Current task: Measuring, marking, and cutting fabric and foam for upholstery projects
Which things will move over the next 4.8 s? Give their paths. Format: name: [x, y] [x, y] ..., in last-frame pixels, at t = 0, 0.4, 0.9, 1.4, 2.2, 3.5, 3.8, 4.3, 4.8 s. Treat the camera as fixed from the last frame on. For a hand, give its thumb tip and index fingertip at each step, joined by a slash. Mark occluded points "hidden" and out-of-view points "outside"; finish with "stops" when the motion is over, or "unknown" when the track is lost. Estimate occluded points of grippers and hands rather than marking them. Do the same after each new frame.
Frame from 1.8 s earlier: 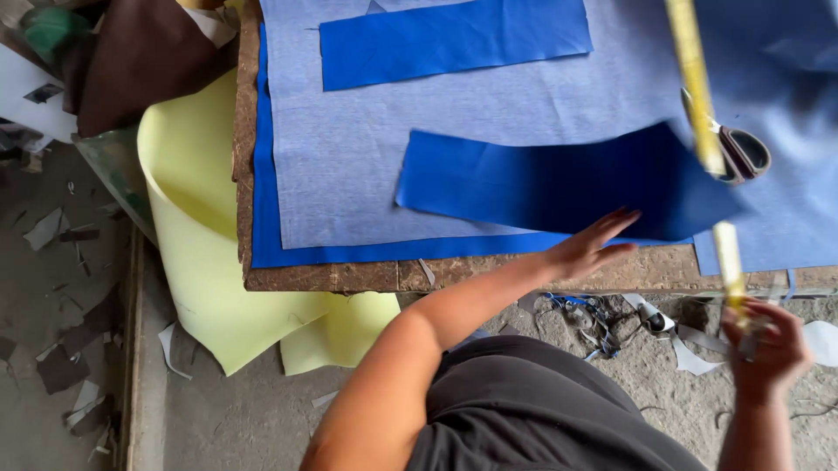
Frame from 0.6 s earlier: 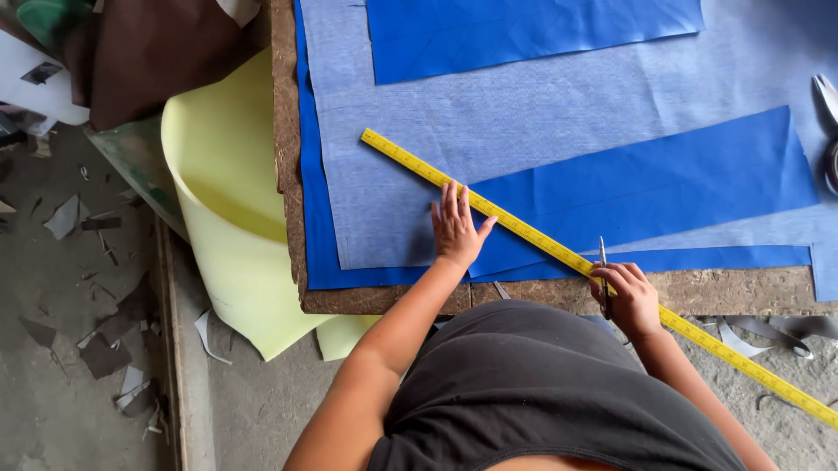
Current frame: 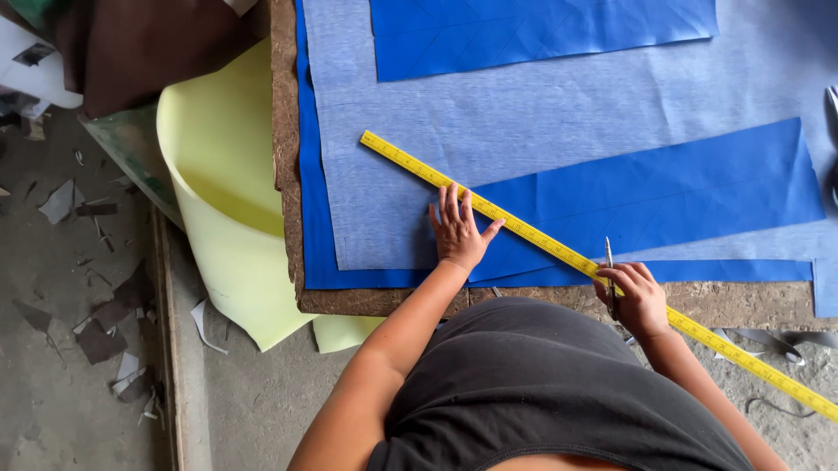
blue vinyl strip: [635, 199] [635, 199] [635, 199] [644, 201] [643, 197] [644, 196] [654, 191] stops
long yellow ruler: [600, 275] [587, 268] [597, 276] [642, 263] [626, 258] [650, 270] [683, 263] [660, 249] [657, 246]
silver pen: [610, 275] [531, 205] [553, 226] [625, 229] [622, 233] [651, 236] [681, 229] [623, 179] [666, 220]
left hand: [505, 222]/[468, 191] [506, 221]/[470, 188] [506, 219]/[471, 185] [539, 208]/[500, 176] [546, 204]/[510, 172] [562, 198]/[528, 165] [585, 191]/[549, 156] stops
right hand: [592, 280]/[595, 273] [525, 209]/[516, 198] [538, 226]/[533, 223] [603, 252]/[606, 240] [606, 259]/[607, 245] [629, 262]/[635, 251] [656, 252]/[664, 238] [614, 172]/[600, 168] [650, 214]/[643, 215]

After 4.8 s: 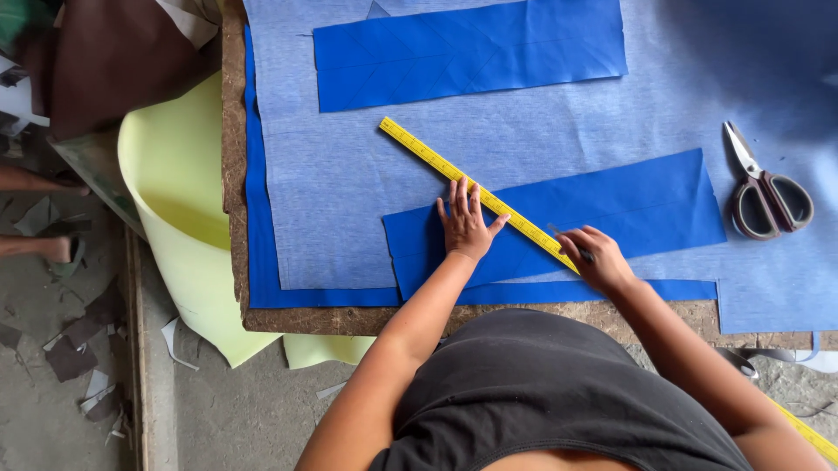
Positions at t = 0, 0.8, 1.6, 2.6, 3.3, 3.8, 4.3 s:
blue vinyl strip: [555, 216] [548, 226] [544, 232] [499, 221] [487, 163] [480, 54] [500, 41]
blue vinyl strip: [471, 52] [471, 52] [471, 52] [471, 52] [471, 52] [471, 52] [511, 1]
long yellow ruler: [576, 267] [624, 284] [606, 269] [670, 199] [723, 112] stops
silver pen: [574, 245] [623, 260] [567, 204] [699, 242] [679, 157] [653, 123] [650, 183]
left hand: [510, 216]/[477, 185] [528, 214]/[497, 181] [532, 209]/[504, 176] [411, 168]/[393, 153] [360, 130]/[346, 126] [356, 67]/[328, 57] [378, 60]/[365, 59]
right hand: [559, 239]/[555, 239] [603, 275]/[603, 268] [559, 198]/[548, 194] [699, 214]/[695, 218] [637, 168]/[666, 152] [613, 149]/[633, 121] [607, 221]/[634, 205]

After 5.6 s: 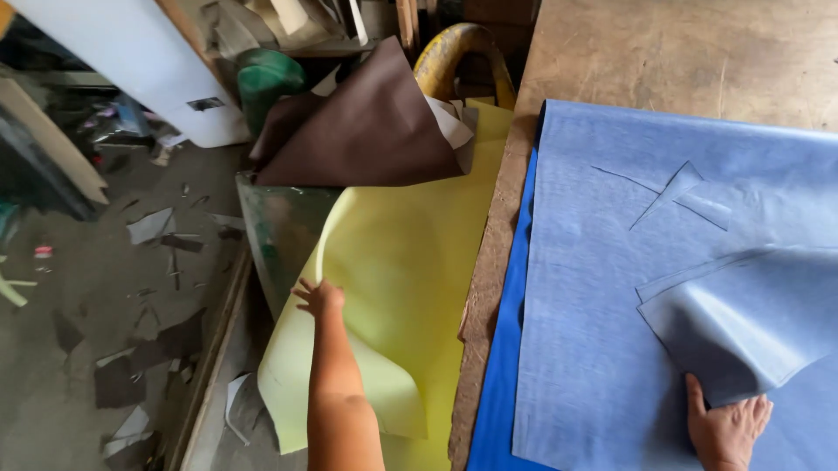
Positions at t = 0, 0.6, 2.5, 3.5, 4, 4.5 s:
blue vinyl strip: [746, 321] [740, 325] [801, 267] stops
yellow foam sheet: [386, 307] hidden outside outside outside outside
right hand: [690, 381]/[755, 383] [690, 373]/[759, 378] outside [348, 383]/[359, 321] [214, 415]/[264, 380] [404, 332]/[403, 320]

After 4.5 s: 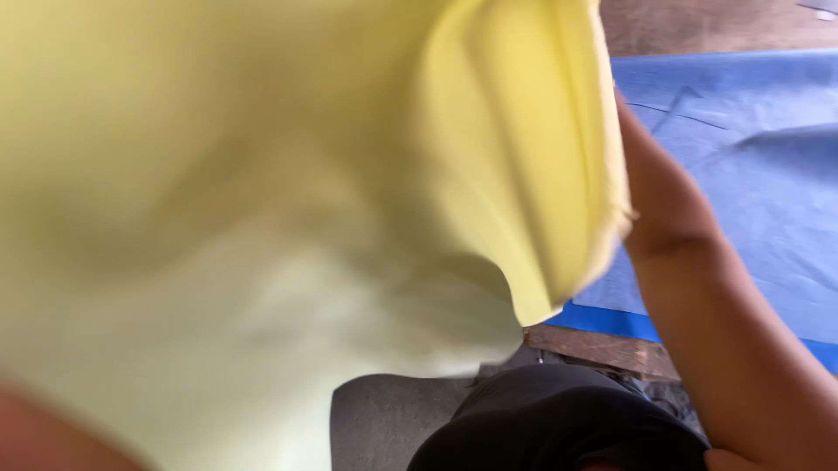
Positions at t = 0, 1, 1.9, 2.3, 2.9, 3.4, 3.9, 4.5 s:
blue vinyl strip: [792, 164] [792, 164] [792, 164] [792, 164] [792, 164] [792, 164] [792, 164] outside
yellow foam sheet: [314, 196] [666, 190] [619, 212] [621, 210] [637, 157] [644, 214] [614, 228] [614, 228]
left hand: [172, 169]/[80, 165] [708, 292]/[729, 279] [665, 323]/[683, 319] [665, 335]/[682, 316] [610, 268]/[616, 243] [668, 348]/[678, 316] [680, 355]/[666, 326] [672, 343]/[681, 309]
right hand: [500, 148]/[494, 157] [812, 212]/[811, 206] [770, 245]/[782, 255] [773, 251]/[797, 258] [791, 89]/[754, 84] [782, 242]/[776, 244] outside outside

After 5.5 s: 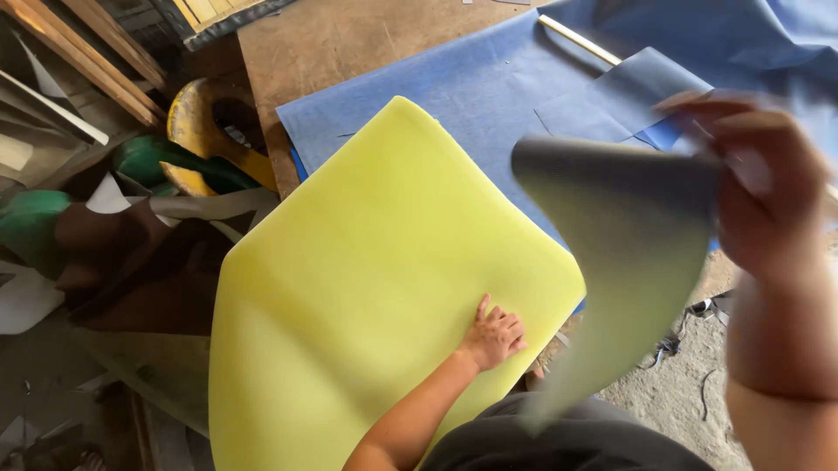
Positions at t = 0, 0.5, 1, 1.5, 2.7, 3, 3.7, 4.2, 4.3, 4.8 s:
blue vinyl strip: [628, 235] [487, 276] [499, 271] [461, 213] [464, 209] [462, 213] [458, 209] [468, 219] [470, 216] [472, 227]
yellow foam sheet: [380, 294] [360, 301] [337, 322] stops
left hand: [525, 342]/[516, 339] [479, 358]/[482, 340] [447, 247]/[433, 239] [372, 145]/[358, 139] [363, 138]/[352, 140] [363, 138]/[352, 142] [463, 212]/[435, 191] [485, 232]/[457, 208] [519, 264]/[493, 234] [571, 315]/[550, 280]
right hand: [691, 160]/[686, 148] [512, 235]/[517, 223] [512, 236]/[516, 224] [555, 257]/[555, 254] [561, 268]/[567, 256] [559, 264]/[570, 256] [575, 267]/[593, 270] [578, 271]/[589, 268] [584, 268]/[594, 267] [732, 195]/[738, 190]

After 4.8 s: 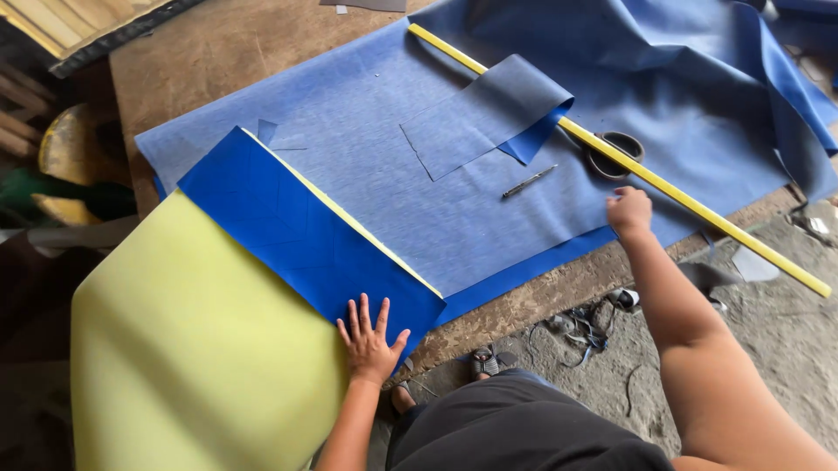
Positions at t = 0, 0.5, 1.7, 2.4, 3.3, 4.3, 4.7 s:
large dark-handled scissors: [605, 150] [605, 150] [735, 99] [558, 275] [398, 430] [368, 397] [342, 389]
yellow foam sheet: [209, 334] [209, 334] [209, 334] [232, 365] [234, 354] [230, 360] [223, 360]
left hand: [410, 330]/[387, 296] [420, 319]/[398, 285] [418, 324]/[397, 292] [389, 364]/[377, 338] [368, 387]/[369, 371] [356, 383]/[361, 374] [349, 390]/[352, 382]
right hand: [605, 196]/[613, 190] [625, 167]/[642, 147] [687, 173]/[698, 122] [542, 319]/[547, 291] [397, 436]/[411, 436] [363, 394]/[387, 408] [333, 385]/[364, 397]

